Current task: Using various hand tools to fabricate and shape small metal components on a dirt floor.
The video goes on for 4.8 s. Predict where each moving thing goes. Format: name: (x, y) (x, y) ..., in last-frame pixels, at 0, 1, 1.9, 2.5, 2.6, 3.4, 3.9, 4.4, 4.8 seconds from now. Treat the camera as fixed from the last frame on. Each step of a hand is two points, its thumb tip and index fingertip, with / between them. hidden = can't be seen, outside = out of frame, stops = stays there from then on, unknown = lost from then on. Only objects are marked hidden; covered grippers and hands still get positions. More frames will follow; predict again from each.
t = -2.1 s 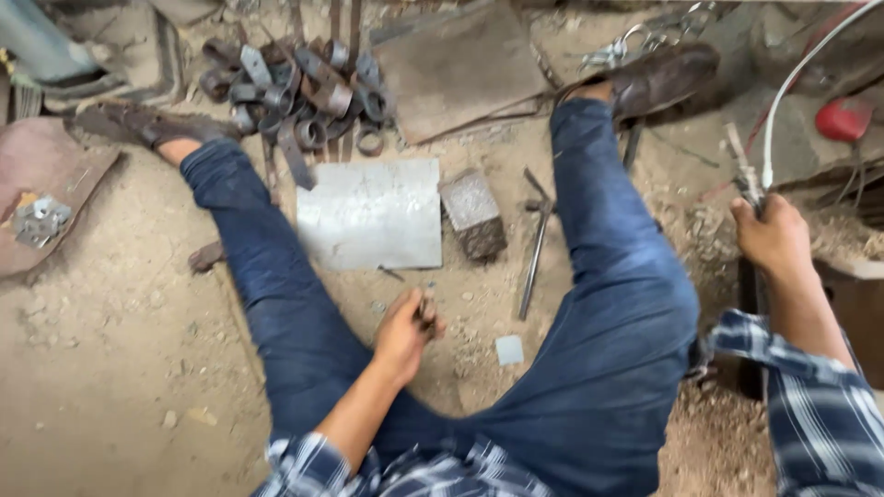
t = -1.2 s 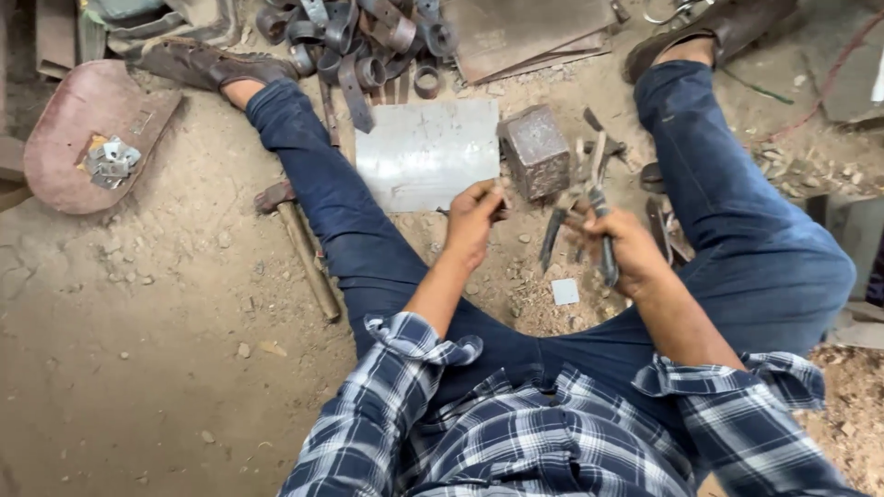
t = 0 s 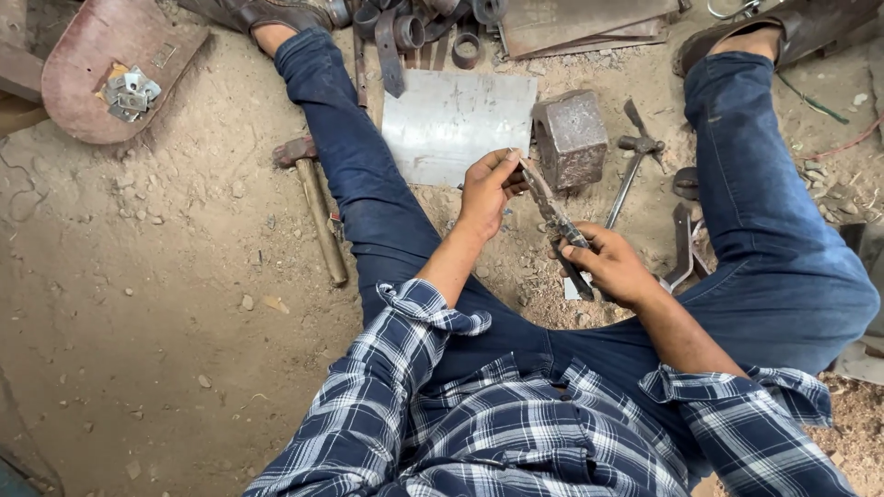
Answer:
long-nose pliers with dark handles: (555, 217) (569, 198) (530, 165) (522, 164) (511, 167) (509, 159) (502, 161) (499, 160) (493, 165)
steel-handled ball-peen hammer: (630, 177) (630, 177) (636, 183) (634, 182) (629, 182) (665, 132) (645, 143) (602, 162) (804, 191)
small metal nail: (519, 157) (544, 115) (595, 112) (579, 124) (571, 126) (563, 131) (560, 146) (558, 146) (554, 150)
left hand: (514, 155)/(522, 155) (534, 163)/(544, 159) (521, 187)/(511, 177) (512, 187)/(497, 174) (506, 188)/(493, 176) (495, 184)/(482, 176) (482, 185)/(472, 177) (478, 186)/(470, 178) (467, 186)/(465, 179)
right hand: (566, 251)/(557, 247) (576, 224)/(577, 210) (605, 201)/(619, 197) (614, 213)/(637, 205) (607, 216)/(632, 207) (645, 184)/(660, 170) (635, 188)/(620, 217) (617, 196)/(612, 226) outside/(814, 194)

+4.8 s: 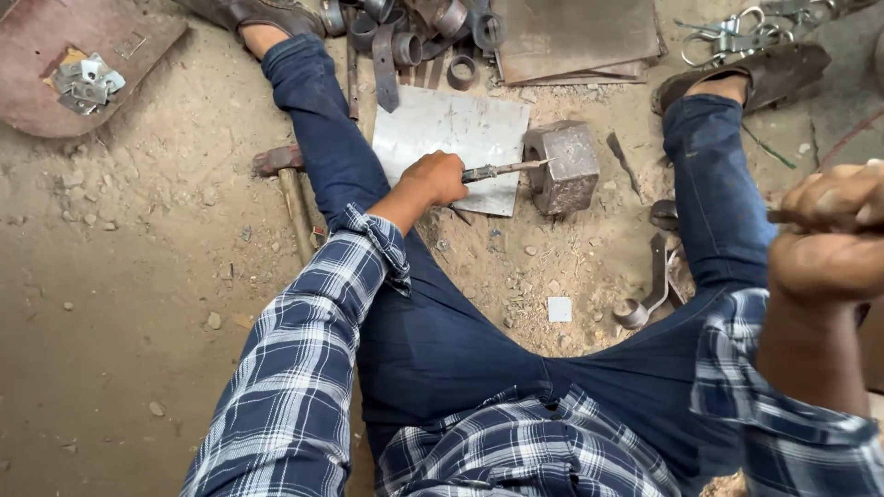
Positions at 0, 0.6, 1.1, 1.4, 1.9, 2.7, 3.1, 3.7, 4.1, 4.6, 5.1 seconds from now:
steel-handled ball-peen hammer: (782, 215) (772, 227) (765, 235) (621, 164) (588, 181) (592, 175) (594, 171) (639, 164) (655, 153) (778, 206) (798, 201)
right hand: (861, 226)/(794, 219) (641, 204)/(635, 227) (793, 198)/(768, 205) (631, 214)/(631, 214) (606, 225)/(609, 230) (729, 212)/(722, 226) (607, 221)/(618, 232) (637, 221)/(637, 233) (620, 233)/(625, 236) (695, 223)/(686, 223) (708, 224)/(717, 215)

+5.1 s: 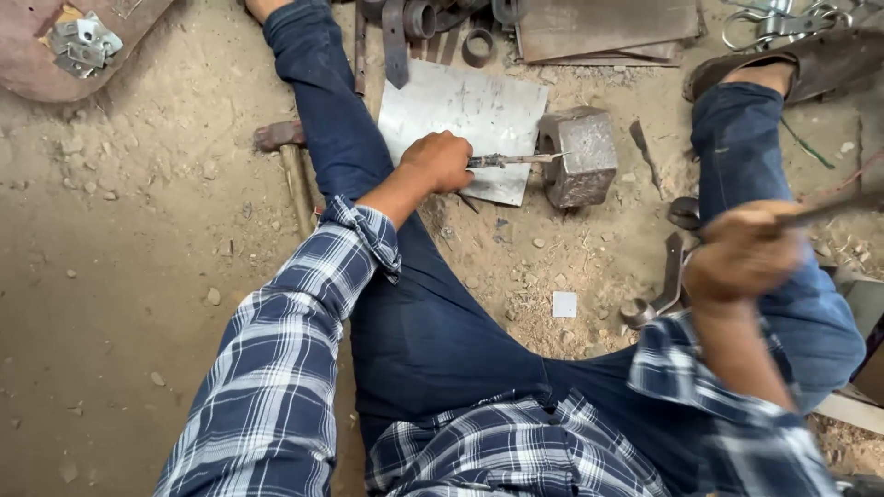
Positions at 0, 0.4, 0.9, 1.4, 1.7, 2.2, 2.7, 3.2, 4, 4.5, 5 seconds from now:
long-nose pliers with dark handles: (495, 160) (495, 158) (489, 159) (500, 164) (509, 162) (496, 166) (505, 168) (505, 173) (512, 172) (510, 173) (505, 174)
steel-handled ball-peen hammer: (836, 206) (853, 173) (622, 185) (595, 176) (611, 169) (611, 169) (620, 147) (635, 142) (700, 134) (703, 132) (590, 175)
small metal nail: (558, 155) (563, 153) (556, 154) (559, 160) (558, 135) (552, 126) (550, 139) (547, 143) (558, 143) (554, 144) (544, 144)
left hand: (466, 177)/(463, 165) (467, 177)/(463, 164) (465, 176)/(462, 164) (473, 188)/(470, 168) (481, 203)/(481, 161) (483, 181)/(487, 178) (500, 168)/(486, 201) (503, 170)/(488, 199) (511, 175)/(495, 195) (507, 175)/(494, 188) (503, 177)/(487, 193)
right hand: (734, 224)/(745, 215) (767, 198)/(770, 214) (628, 236)/(638, 238) (597, 229)/(595, 220) (600, 212)/(598, 222) (604, 210)/(599, 223) (632, 199)/(623, 214) (632, 192)/(630, 211) (647, 192)/(648, 203) (654, 204)/(650, 205) (612, 212)/(617, 224)

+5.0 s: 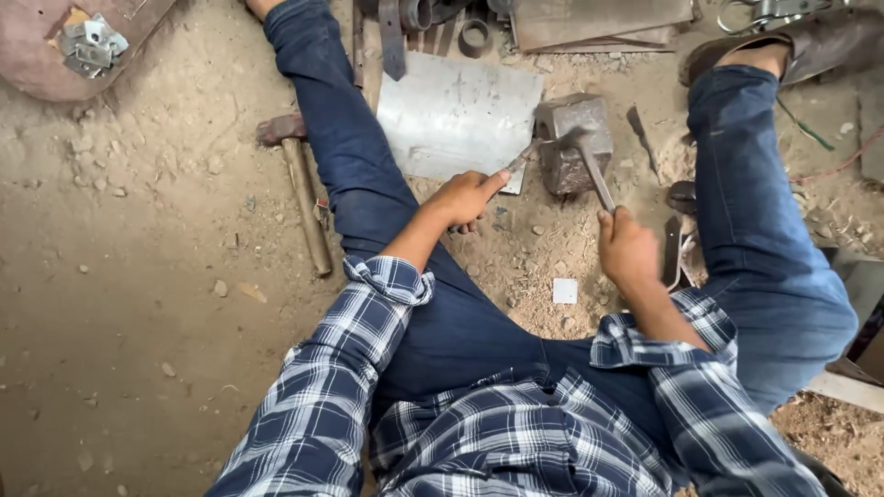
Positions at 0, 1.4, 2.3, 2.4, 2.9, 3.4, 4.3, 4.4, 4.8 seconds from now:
steel-handled ball-peen hammer: (593, 171) (616, 148) (677, 123) (646, 144) (602, 165) (611, 164) (688, 150) (592, 174) (695, 137)
left hand: (506, 175)/(491, 191) (520, 174)/(505, 189) (519, 175)/(503, 196) (518, 173)/(502, 195) (516, 172)/(502, 192) (510, 177)/(500, 203) stops
right hand: (615, 207)/(621, 219) (618, 198)/(614, 216) (647, 183)/(641, 198) (636, 194)/(633, 211) (611, 204)/(621, 217) (614, 211)/(620, 220) (655, 203)/(644, 212) (610, 202)/(613, 219) (659, 191)/(638, 204)

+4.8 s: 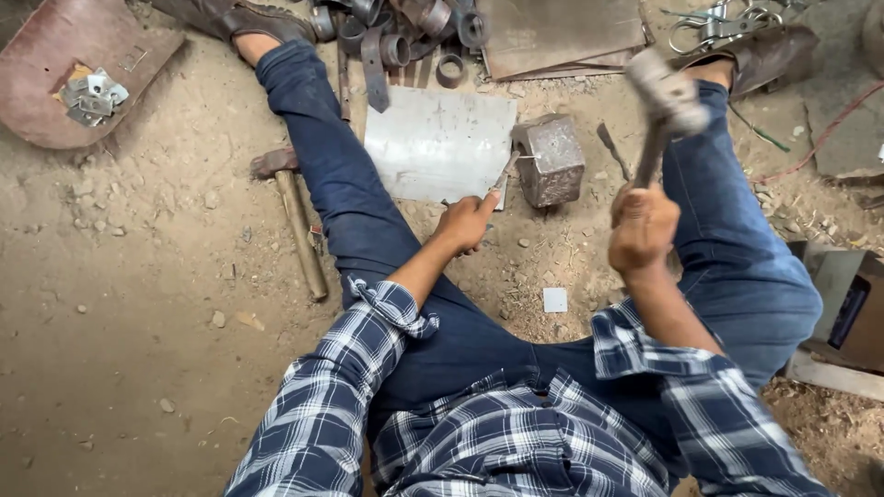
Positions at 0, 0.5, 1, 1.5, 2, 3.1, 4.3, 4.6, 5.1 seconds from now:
steel-handled ball-peen hammer: (653, 145) (701, 122) (703, 114) (665, 105) (617, 135) (622, 138) (581, 162) (713, 114) (707, 110)
right hand: (626, 196)/(610, 210) (663, 182)/(638, 204) (659, 168)/(645, 183) (639, 169)/(634, 189) (613, 189)/(617, 203) (609, 192)/(613, 205) (597, 205)/(598, 215) (656, 174)/(643, 180) (646, 173)/(640, 183)

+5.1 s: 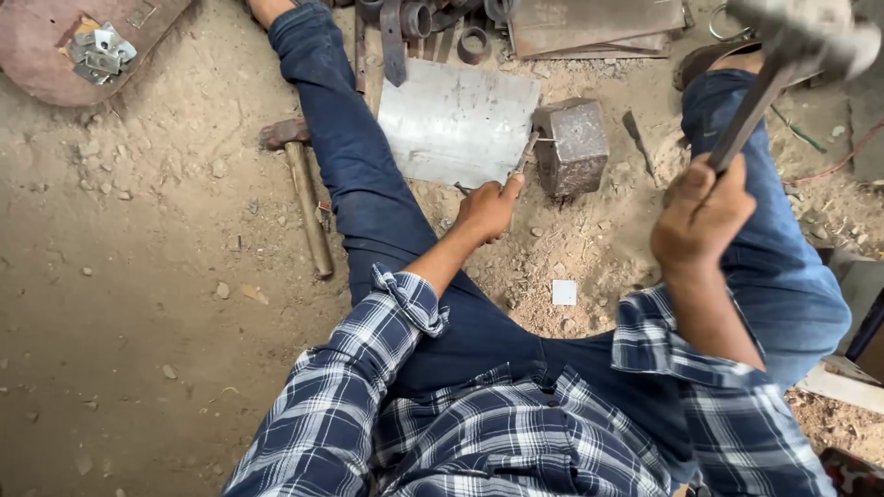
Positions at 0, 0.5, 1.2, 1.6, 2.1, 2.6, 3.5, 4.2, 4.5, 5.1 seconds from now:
long-nose pliers with dark handles: (519, 168) (518, 170) (522, 170) (518, 172) (518, 172) (517, 170) (539, 183) (559, 180) (556, 199) (557, 203)
steel-handled ball-peen hammer: (754, 104) (684, 124) (614, 144) (601, 161) (618, 154) (623, 154) (594, 174) (666, 143) (719, 139) (710, 151)
small metal nail: (547, 139) (547, 140) (549, 141) (544, 143) (547, 143) (547, 138) (593, 129) (590, 191) (630, 172) (625, 177)
left hand: (519, 174)/(504, 207) (520, 177)/(503, 206) (521, 177)/(503, 204) (520, 177)/(502, 200) (523, 175)/(504, 205) (517, 173)/(502, 202) (519, 173)/(559, 209) (563, 215)/(547, 175) (550, 227)/(553, 181) (548, 227)/(554, 186)
right hand: (681, 169)/(672, 178) (645, 181)/(643, 188) (622, 190)/(630, 203) (619, 201)/(626, 212) (621, 201)/(629, 212) (619, 204)/(629, 214) (599, 219)/(610, 214) (622, 192)/(623, 195) (663, 170)/(660, 179) (640, 180)/(662, 181)

